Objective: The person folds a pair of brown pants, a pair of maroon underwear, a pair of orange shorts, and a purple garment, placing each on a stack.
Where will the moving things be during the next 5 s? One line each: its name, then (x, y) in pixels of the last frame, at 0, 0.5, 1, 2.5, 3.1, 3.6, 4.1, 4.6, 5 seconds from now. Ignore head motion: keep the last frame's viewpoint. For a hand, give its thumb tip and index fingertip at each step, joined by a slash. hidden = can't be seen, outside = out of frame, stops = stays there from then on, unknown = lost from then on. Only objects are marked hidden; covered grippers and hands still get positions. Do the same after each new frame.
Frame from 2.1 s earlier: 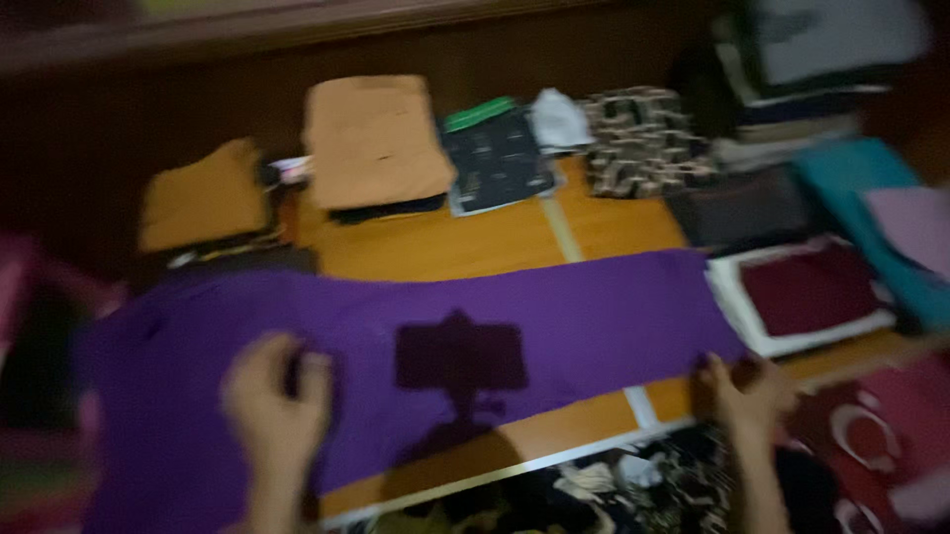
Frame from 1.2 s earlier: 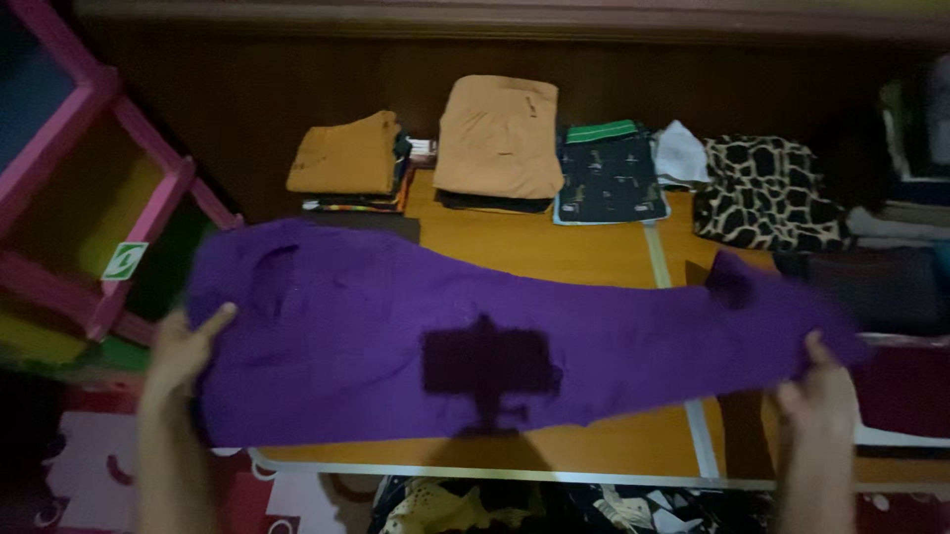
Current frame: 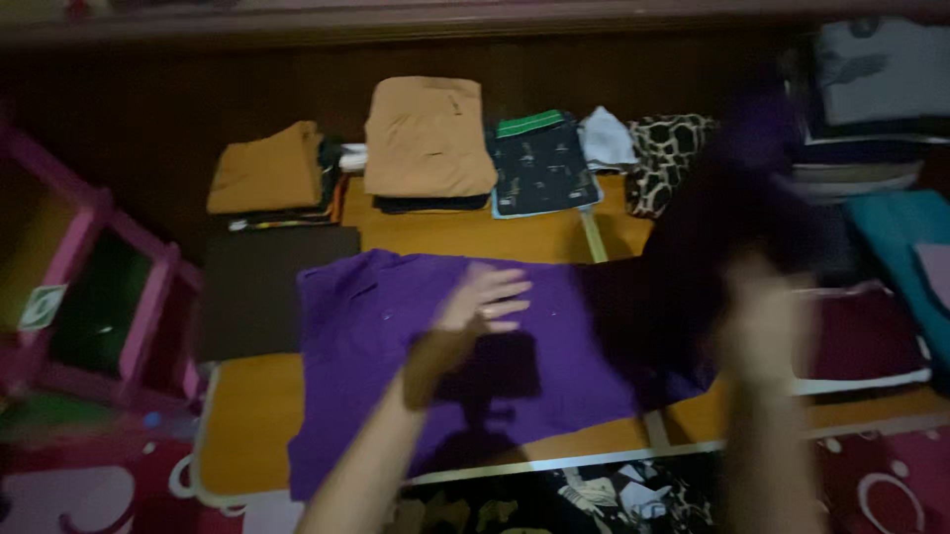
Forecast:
purple pants: (512, 349) (473, 357) (512, 356) (522, 349) (521, 354) (519, 354) (511, 340) (454, 349) (486, 353)
left hand: (494, 291)/(522, 278) (387, 337)/(388, 331) (453, 327)/(445, 285) (455, 342)/(433, 302) (445, 341)/(427, 302) (578, 362)/(552, 309) (532, 334)/(528, 307) (407, 383)/(401, 366) (428, 326)/(436, 318)
right hand: (704, 283)/(699, 228) (476, 349)/(488, 298) (602, 317)/(624, 291) (562, 318)/(582, 280) (543, 325)/(565, 284) (666, 340)/(677, 331) (638, 343)/(642, 303) (465, 281)/(462, 260) (558, 329)/(584, 324)

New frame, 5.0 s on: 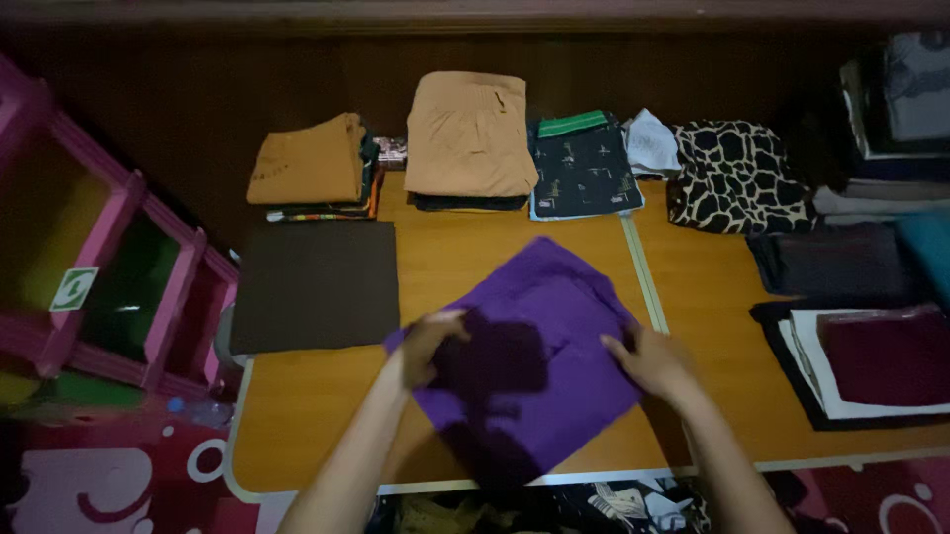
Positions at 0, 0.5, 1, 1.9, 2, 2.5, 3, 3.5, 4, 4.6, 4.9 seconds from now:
purple pants: (520, 359) (515, 359) (516, 336) (523, 331) (524, 333) (519, 332) (521, 332) (522, 325) (521, 331) (509, 332) (526, 331)
left hand: (460, 328)/(467, 320) (463, 351)/(454, 337) (443, 309)/(427, 295) (458, 283)/(428, 260) (488, 307)/(459, 269) (540, 365)/(500, 290) (543, 386)/(501, 289) (547, 390)/(502, 286) (541, 371)/(501, 288) (510, 309)/(476, 259) (537, 286)/(504, 237)
right hand: (598, 338)/(623, 332) (613, 354)/(615, 340) (609, 351)/(615, 340) (595, 265)/(606, 261) (563, 281)/(576, 258) (546, 281)/(557, 247) (621, 351)/(640, 362) (611, 277)/(628, 282) (581, 250)/(591, 244) (560, 287)/(571, 249) (669, 251)/(681, 224)

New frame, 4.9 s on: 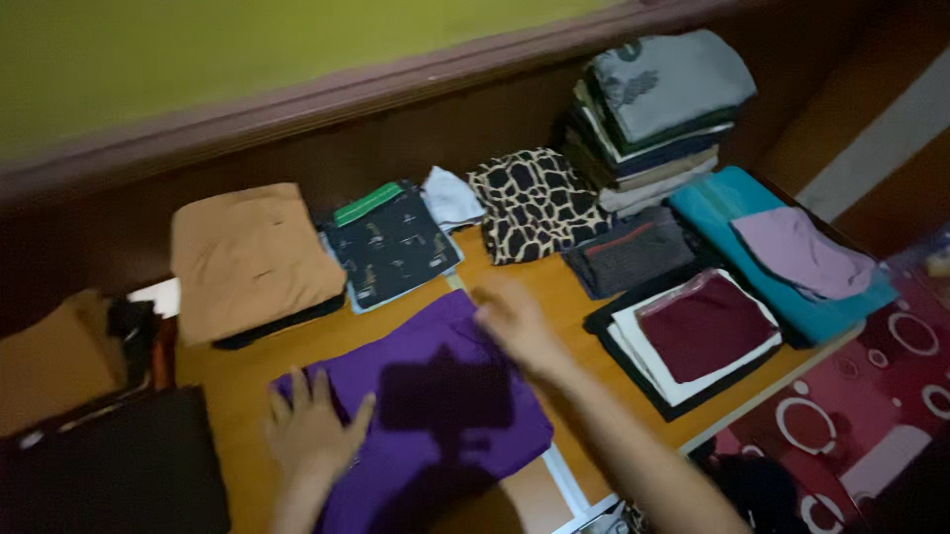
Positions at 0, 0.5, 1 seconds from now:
purple pants: (416, 418) (453, 396) (453, 396)
left hand: (373, 399)/(324, 361) (572, 178)/(583, 199) (588, 133)/(600, 156)
right hand: (484, 312)/(487, 282) (719, 156)/(692, 166) (696, 125)/(673, 147)

